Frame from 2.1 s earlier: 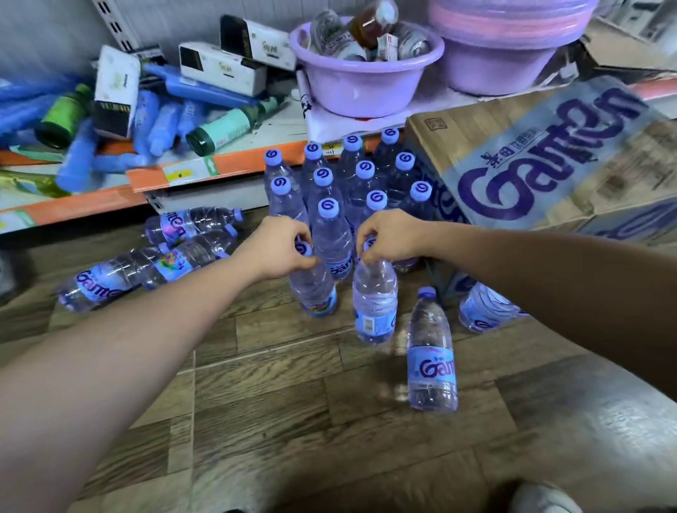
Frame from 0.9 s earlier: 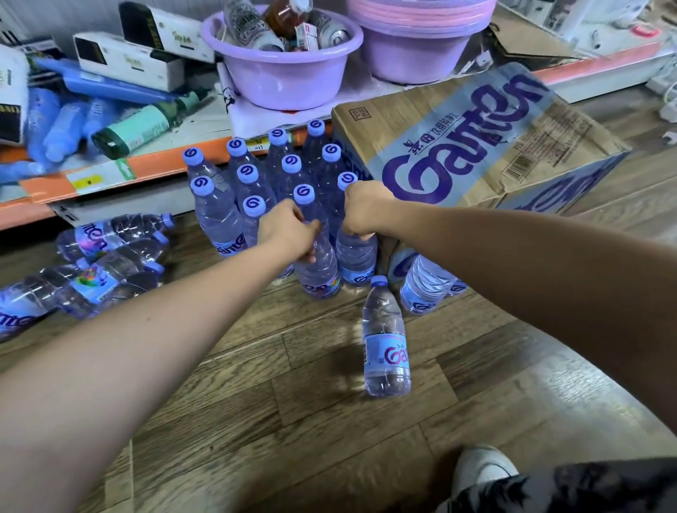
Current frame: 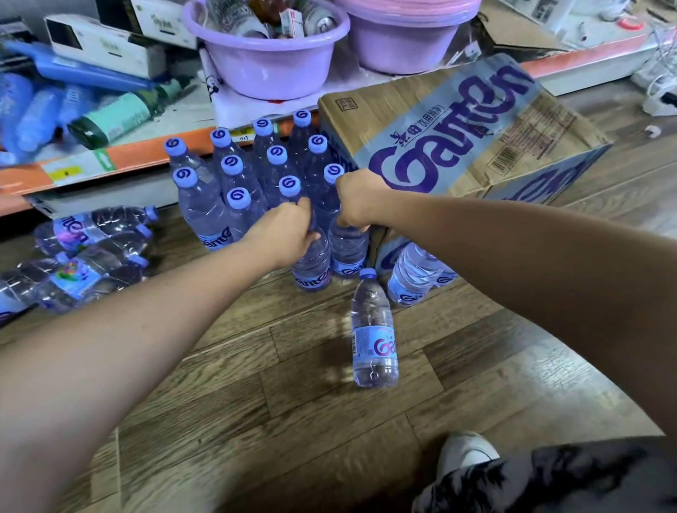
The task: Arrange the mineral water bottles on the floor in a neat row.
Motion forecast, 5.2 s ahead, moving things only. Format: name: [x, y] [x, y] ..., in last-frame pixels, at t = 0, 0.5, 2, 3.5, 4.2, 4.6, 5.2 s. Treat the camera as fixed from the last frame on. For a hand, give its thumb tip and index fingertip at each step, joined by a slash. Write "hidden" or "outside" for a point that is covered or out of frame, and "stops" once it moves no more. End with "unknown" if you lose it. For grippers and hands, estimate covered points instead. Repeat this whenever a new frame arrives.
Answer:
Ganten water bottle: [348, 245] [349, 244] [316, 238] stops
Ganten water bottle: [373, 332] [373, 332] [325, 361] [251, 302] [261, 273] stops
Ganten water bottle: [114, 280] [114, 280] [94, 316] [127, 305] [206, 261] [207, 252] [207, 251]
left hand: [316, 229]/[300, 213] [321, 229]/[304, 215] [143, 271]/[130, 274] [174, 278]/[163, 254] [207, 232]/[201, 218] [205, 221]/[199, 203] [207, 224]/[198, 202]
right hand: [353, 218]/[353, 213] [342, 212]/[349, 196] [268, 331]/[259, 330] [215, 263]/[219, 251] [243, 244]/[254, 236] [266, 249]/[258, 238] [259, 254]/[258, 236]

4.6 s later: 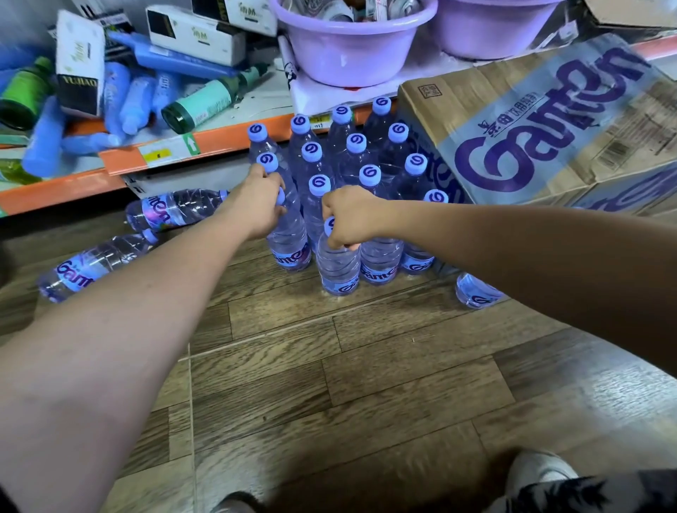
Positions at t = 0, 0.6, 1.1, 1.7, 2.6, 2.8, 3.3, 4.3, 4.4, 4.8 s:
Ganten water bottle: [288, 237] [287, 237] [287, 237] [266, 210] stops
Ganten water bottle with colorful label: [193, 226] [193, 226] [193, 226] [193, 226] [170, 254] [171, 255] [169, 269] [180, 303] [193, 299] [232, 277]
Ganten water bottle with pink-marked label: [175, 208] [175, 208] [175, 208] [175, 208] [171, 208] [175, 214] [184, 216] [283, 283] [294, 278] [294, 271]
left hand: [284, 206]/[278, 189] [285, 209]/[277, 188] [288, 217]/[284, 179] [217, 241]/[216, 219] [219, 256]/[202, 225] [220, 256]/[206, 225] [231, 268]/[213, 233] [210, 283]/[183, 267] [221, 281]/[195, 264] [235, 251]/[219, 241]
right hand: [344, 238]/[337, 227] [337, 243]/[337, 224] [330, 239]/[338, 225] [244, 247]/[227, 225] [200, 205]/[214, 185] [200, 215]/[218, 208] [200, 225]/[223, 205] [257, 263]/[261, 242] [273, 258]/[272, 237] [286, 239]/[276, 226]

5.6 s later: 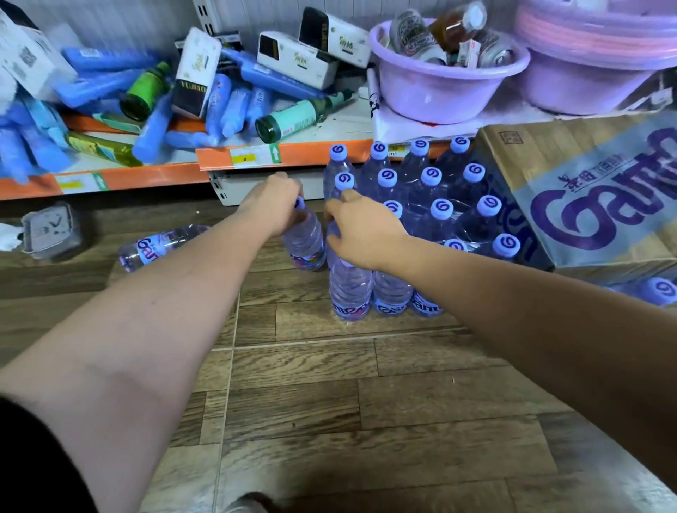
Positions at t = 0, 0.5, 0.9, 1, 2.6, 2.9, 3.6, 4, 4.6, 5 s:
Ganten water bottle with colorful label: [305, 237] [303, 210] [305, 187] [304, 186] [281, 186] [283, 187] [304, 172] stops
Ganten water bottle: [159, 248] [159, 248] hidden hidden hidden hidden [289, 233] [302, 220] stops
left hand: [308, 214]/[298, 203] [308, 176]/[298, 168] [323, 166]/[307, 149] [321, 171]/[305, 150] [286, 169]/[291, 152] [282, 174]/[285, 153] [308, 177]/[304, 163] [301, 173]/[309, 159] stops
right hand: [336, 229]/[333, 213] [323, 192]/[316, 186] [311, 225]/[305, 222] [304, 230]/[293, 225] unknown

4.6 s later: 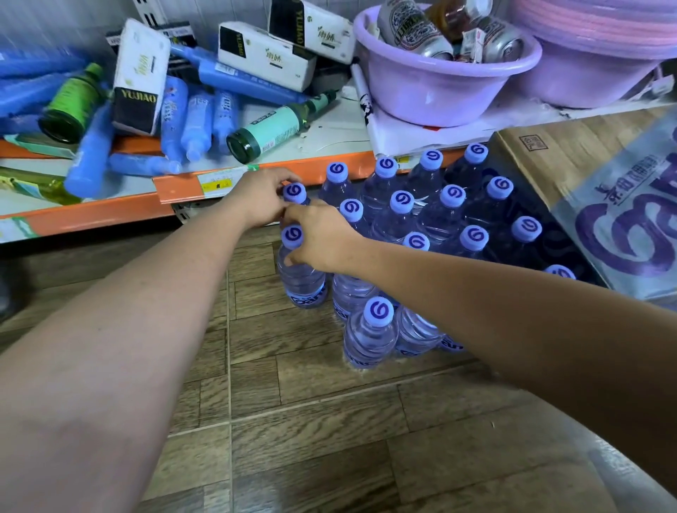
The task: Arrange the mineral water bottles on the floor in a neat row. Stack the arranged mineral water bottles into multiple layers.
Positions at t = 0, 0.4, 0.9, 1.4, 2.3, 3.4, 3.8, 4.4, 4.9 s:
Ganten water bottle: [451, 343] [451, 343] [451, 343] [451, 343] [451, 343] [516, 361] [618, 386] outside outside
Ganten water bottle: [557, 274] [557, 274] [557, 274] [557, 274] [557, 274] [570, 353] outside outside outside
Ganten water bottle: [301, 272] [306, 271] [309, 273] [308, 270] [312, 262] stops
left hand: [292, 204]/[300, 182] [291, 203]/[300, 186] [295, 195]/[294, 183] [295, 192]/[290, 169] [543, 327]/[496, 252] [499, 347]/[495, 302] [652, 324]/[621, 280] outside outside
right hand: [285, 258]/[284, 223] [295, 242]/[292, 223] [298, 247]/[297, 216] [305, 251]/[302, 224] [598, 309]/[561, 243] [579, 321]/[559, 283] outside outside outside

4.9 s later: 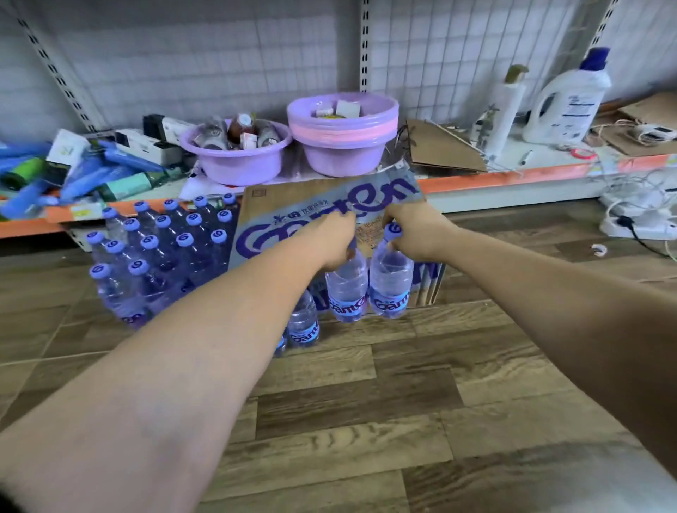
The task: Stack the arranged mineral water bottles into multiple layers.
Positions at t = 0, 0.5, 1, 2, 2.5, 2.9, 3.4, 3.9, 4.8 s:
Ganten water bottle: [347, 283] [336, 312] [334, 315] [330, 300] [329, 293] stops
Ganten water bottle: [390, 275] [368, 307] [365, 309] hidden hidden [364, 315] stops
Ganten water bottle: [157, 289] [157, 289] [157, 289] [157, 289] [155, 312] [202, 374] [347, 363] [442, 314] [441, 297]
Ganten water bottle with pink-marked label: [120, 296] [120, 296] [120, 296] [120, 296] [129, 318] [145, 373] [271, 369] [391, 326] [407, 302]
left hand: [350, 249]/[342, 229] [330, 288]/[330, 274] [344, 286]/[337, 264] [115, 288]/[108, 255] [94, 303]/[110, 283] [121, 338]/[125, 330] [263, 340]/[257, 329] [399, 299]/[387, 287] [409, 277]/[406, 260]
right hand: [391, 238]/[388, 220] [368, 286]/[364, 268] [359, 284]/[364, 262] [127, 288]/[125, 254] [142, 309]/[136, 291] [173, 348]/[178, 331] [338, 338]/[331, 322] [442, 284]/[439, 268] [448, 269]/[437, 261]

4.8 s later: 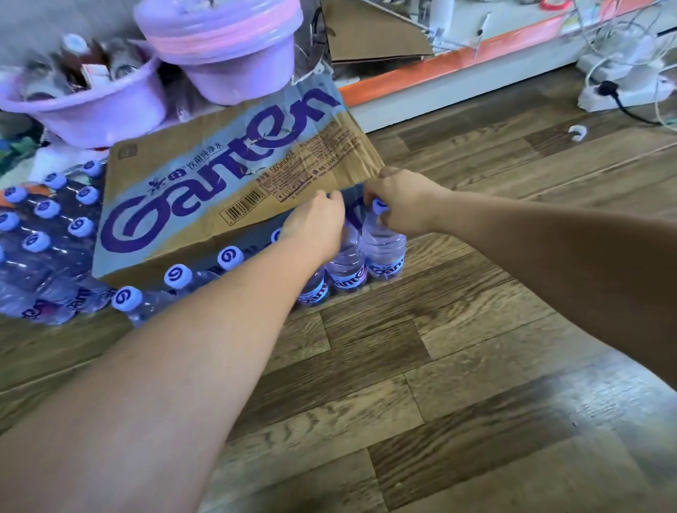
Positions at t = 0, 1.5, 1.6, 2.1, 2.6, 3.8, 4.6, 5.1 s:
Ganten water bottle with pink-marked label: [345, 257] hidden hidden hidden [331, 250] stops
Ganten water bottle: [69, 270] [69, 270] [69, 270] [64, 286] [63, 385] [334, 305] [359, 302] [360, 297]
Ganten water bottle: [87, 241] [87, 241] [87, 241] [77, 293] [80, 396] [383, 310] [398, 298] [397, 300]
left hand: [336, 228]/[328, 206] [26, 258]/[7, 222] [38, 258]/[25, 222] [25, 285]/[18, 264] [31, 365]/[22, 341] [328, 273]/[314, 261] [358, 268]/[343, 254] [339, 285]/[325, 248]
right hand: [382, 208]/[369, 198] [57, 247]/[54, 208] [72, 249]/[68, 213] [69, 279]/[61, 264] [60, 370]/[70, 351] [380, 274]/[377, 250] [395, 266]/[394, 243] [405, 264]/[396, 228]

